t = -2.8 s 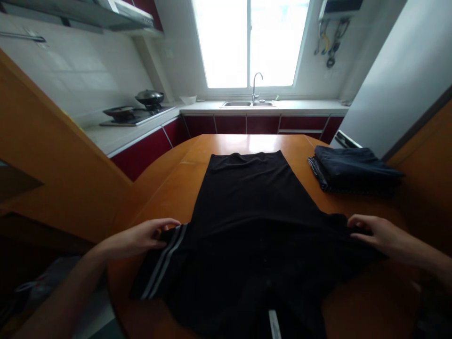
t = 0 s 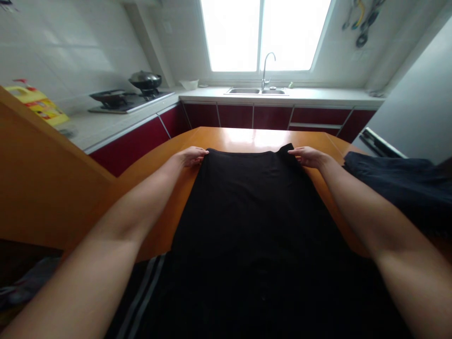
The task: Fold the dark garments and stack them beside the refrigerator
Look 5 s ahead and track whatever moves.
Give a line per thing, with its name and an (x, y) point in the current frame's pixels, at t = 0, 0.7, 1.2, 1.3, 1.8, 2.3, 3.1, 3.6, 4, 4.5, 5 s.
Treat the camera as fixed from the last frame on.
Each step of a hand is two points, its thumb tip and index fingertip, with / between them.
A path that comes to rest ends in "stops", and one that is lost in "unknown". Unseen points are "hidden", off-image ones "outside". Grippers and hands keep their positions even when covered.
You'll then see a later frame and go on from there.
black polo shirt with striped sleeve: (256, 240) (260, 229) (260, 230) (259, 229) (260, 228) (262, 225) (260, 222) (260, 226) (262, 220) (260, 224) (259, 224)
right hand: (287, 154)/(291, 153) (294, 144)/(302, 142) (291, 147)/(291, 144) (277, 155)/(278, 149) (305, 168)/(307, 162) (319, 203)/(327, 197) (343, 219)/(340, 210) (284, 157)/(288, 151) (267, 157)/(267, 149) (276, 152)/(280, 143) (288, 164)/(291, 156)

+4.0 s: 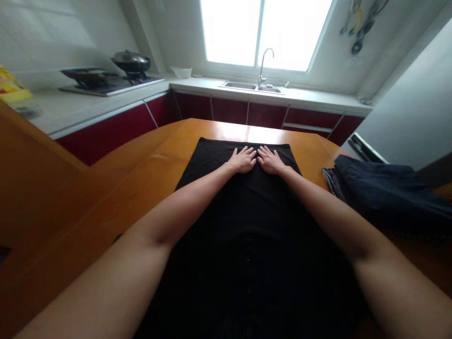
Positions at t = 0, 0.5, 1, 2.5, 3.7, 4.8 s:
black polo shirt with striped sleeve: (251, 221) (248, 224) (247, 226) (250, 265) (252, 253) (258, 251)
left hand: (256, 160)/(255, 152) (234, 150)/(233, 142) (212, 156)/(208, 149) outside (136, 251)/(126, 248) (180, 228)/(186, 222)
right hand: (260, 156)/(260, 148) (268, 151)/(273, 142) (280, 164)/(284, 157) outside outside/(141, 321) (191, 287)/(180, 281)

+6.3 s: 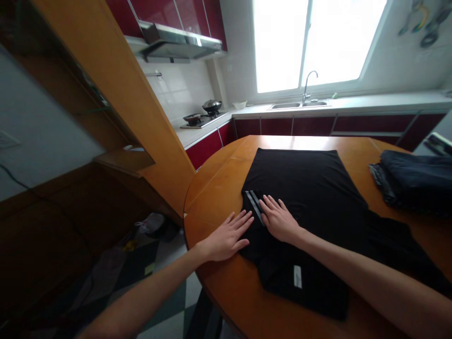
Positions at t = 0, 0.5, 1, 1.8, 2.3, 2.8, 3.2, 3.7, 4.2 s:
black polo shirt with striped sleeve: (302, 207) (302, 207) (303, 206) (291, 196) (289, 194) (291, 194) (288, 193) (291, 192) (293, 191)
left hand: (249, 242)/(255, 219) (253, 203)/(258, 193) (250, 236)/(258, 215) (319, 224)/(330, 216) (352, 253)/(368, 241) (353, 228)/(363, 225) (341, 210)/(343, 199) (340, 217)/(346, 204) (344, 211)/(342, 199)
right hand: (263, 214)/(258, 201) (262, 215)/(261, 199) (262, 215)/(261, 199) (407, 227)/(403, 222) (400, 248)/(414, 239) (405, 215)/(407, 217) (359, 189)/(356, 190) (366, 203)/(364, 203) (375, 256)/(367, 232)

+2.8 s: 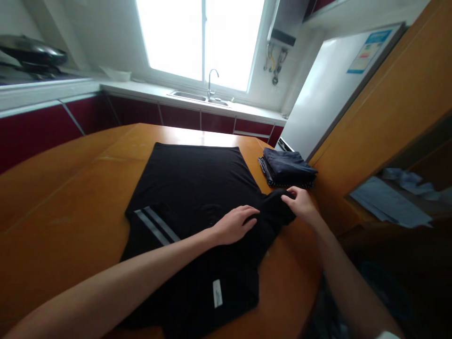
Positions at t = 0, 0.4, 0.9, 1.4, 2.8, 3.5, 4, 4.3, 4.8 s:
left hand: (257, 219)/(262, 212) (248, 205)/(248, 195) (248, 212)/(250, 197) (250, 206)/(247, 194) (261, 244)/(275, 234) (258, 229)/(268, 222) (250, 197)/(252, 194) (216, 183)/(219, 178) (173, 200)/(178, 197)
right hand: (280, 196)/(281, 197) (257, 183)/(255, 184) (261, 193)/(260, 194) (272, 237)/(265, 218) (284, 214)/(273, 209) (265, 191)/(259, 180) (257, 197)/(254, 186) (256, 197)/(253, 186) (253, 235)/(258, 235)

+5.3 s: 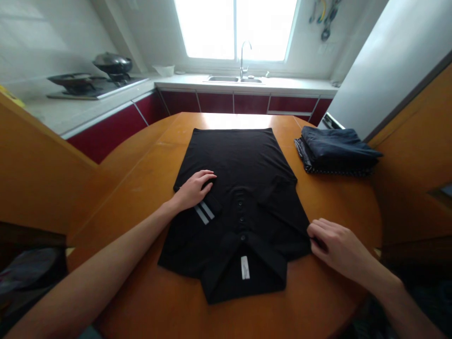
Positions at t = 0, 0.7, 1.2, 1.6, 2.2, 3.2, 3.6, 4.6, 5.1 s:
left hand: (213, 184)/(217, 178) (215, 184)/(219, 175) (210, 178)/(213, 172) (206, 176)/(207, 168) (219, 187)/(219, 176) (212, 312)/(235, 270) (212, 257)/(219, 253) (241, 269)/(250, 230) (217, 287)/(226, 245)
right hand: (317, 239)/(316, 245) (265, 170)/(266, 160) (268, 166)/(266, 155) (264, 183)/(263, 167) (258, 187)/(256, 171) (281, 294)/(261, 262) (277, 249)/(267, 240) (257, 266)/(247, 228) (286, 270)/(277, 235)

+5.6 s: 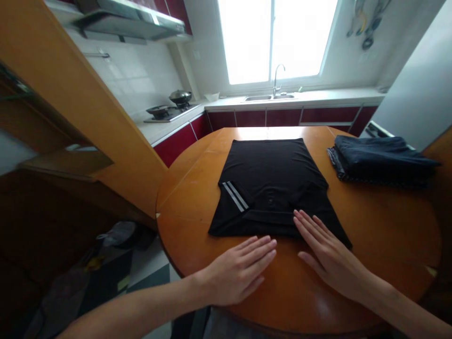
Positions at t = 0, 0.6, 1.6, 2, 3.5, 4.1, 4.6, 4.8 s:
black polo shirt with striped sleeve: (272, 186) (272, 186) (272, 184) (271, 185) (274, 198) (269, 178) (269, 177) (269, 174)
left hand: (259, 275)/(279, 251) (268, 237)/(277, 216) (220, 226)/(235, 221) (218, 228)/(232, 226) (213, 225)/(219, 226) (237, 172)/(233, 179) (238, 168)/(236, 169) (262, 177)/(266, 167)
right hand: (302, 248)/(295, 219) (284, 236)/(275, 213) (342, 237)/(321, 229) (344, 237)/(323, 233) (362, 254)/(344, 251) (309, 177)/(313, 183) (307, 172)/(310, 176) (288, 174)/(287, 166)

